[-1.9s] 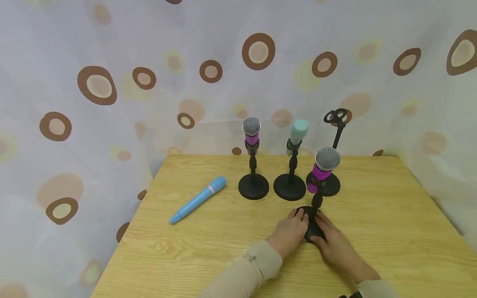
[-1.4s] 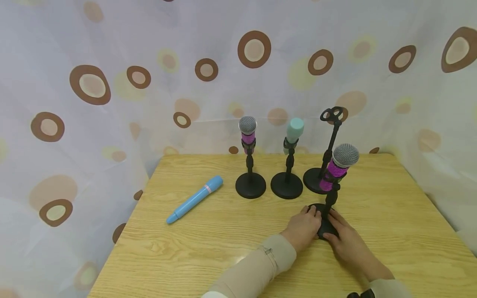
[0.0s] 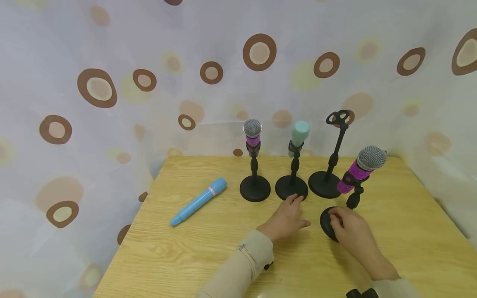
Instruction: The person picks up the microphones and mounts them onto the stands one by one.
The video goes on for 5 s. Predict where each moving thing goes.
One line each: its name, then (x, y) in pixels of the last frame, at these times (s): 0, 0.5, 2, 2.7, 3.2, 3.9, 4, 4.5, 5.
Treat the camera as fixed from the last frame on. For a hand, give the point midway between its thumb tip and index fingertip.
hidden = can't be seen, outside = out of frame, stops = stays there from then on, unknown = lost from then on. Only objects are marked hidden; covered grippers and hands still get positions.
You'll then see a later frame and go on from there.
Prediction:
black microphone stand: (334, 159) (334, 159) (332, 151) (316, 179) (296, 199) (287, 206) (288, 206) (285, 210) (285, 209)
left hand: (310, 206) (287, 201) (261, 205) (267, 207) (279, 215) (282, 233) (282, 232) (281, 229) (270, 219)
right hand: (332, 213) (323, 179) (330, 150) (315, 176) (294, 196) (284, 204) (284, 204) (287, 228) (287, 234)

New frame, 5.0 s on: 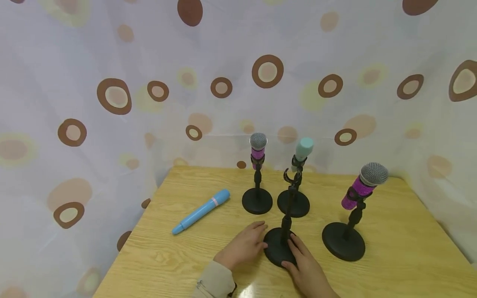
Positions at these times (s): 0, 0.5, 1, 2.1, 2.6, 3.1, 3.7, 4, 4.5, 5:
blue toy microphone: (202, 211) (202, 211) (202, 212) (218, 204) (233, 194) (251, 182) (270, 168) (277, 158) (288, 151) (291, 150)
left hand: (271, 231) (225, 207) (212, 211) (221, 207) (238, 194) (257, 185) (274, 172) (280, 163) (291, 157) (296, 156)

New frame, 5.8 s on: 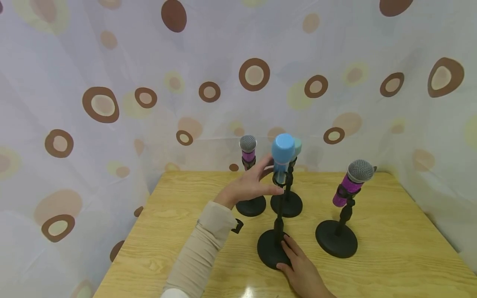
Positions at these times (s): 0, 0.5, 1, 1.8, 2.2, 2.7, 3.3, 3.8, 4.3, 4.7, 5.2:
blue toy microphone: (282, 157) (281, 156) (281, 160) (283, 166) stops
left hand: (286, 168) (285, 170) (287, 170) (287, 172) (288, 177) (286, 176) (284, 176) (284, 176) (278, 194) (291, 218) (289, 220)
right hand: (282, 249) (282, 249) (281, 227) (277, 223) (278, 223) (277, 223) (278, 223) (278, 225) (281, 244) (280, 252) (280, 249)

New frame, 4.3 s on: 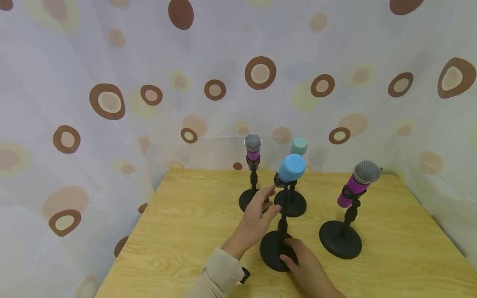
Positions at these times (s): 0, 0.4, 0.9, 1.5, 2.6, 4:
left hand: (282, 194) (296, 218) (293, 220) (292, 219) (292, 219) (291, 214)

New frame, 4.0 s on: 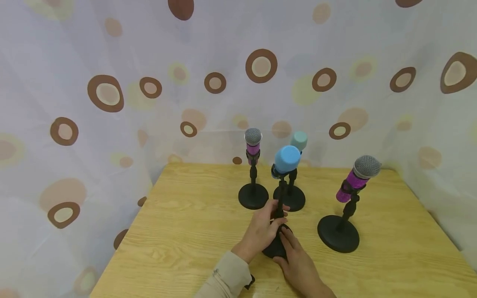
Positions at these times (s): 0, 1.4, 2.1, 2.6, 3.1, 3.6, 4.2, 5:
blue toy microphone: (285, 161) (286, 170) (285, 178) (284, 181) (284, 183) (284, 184) (283, 187) (284, 188)

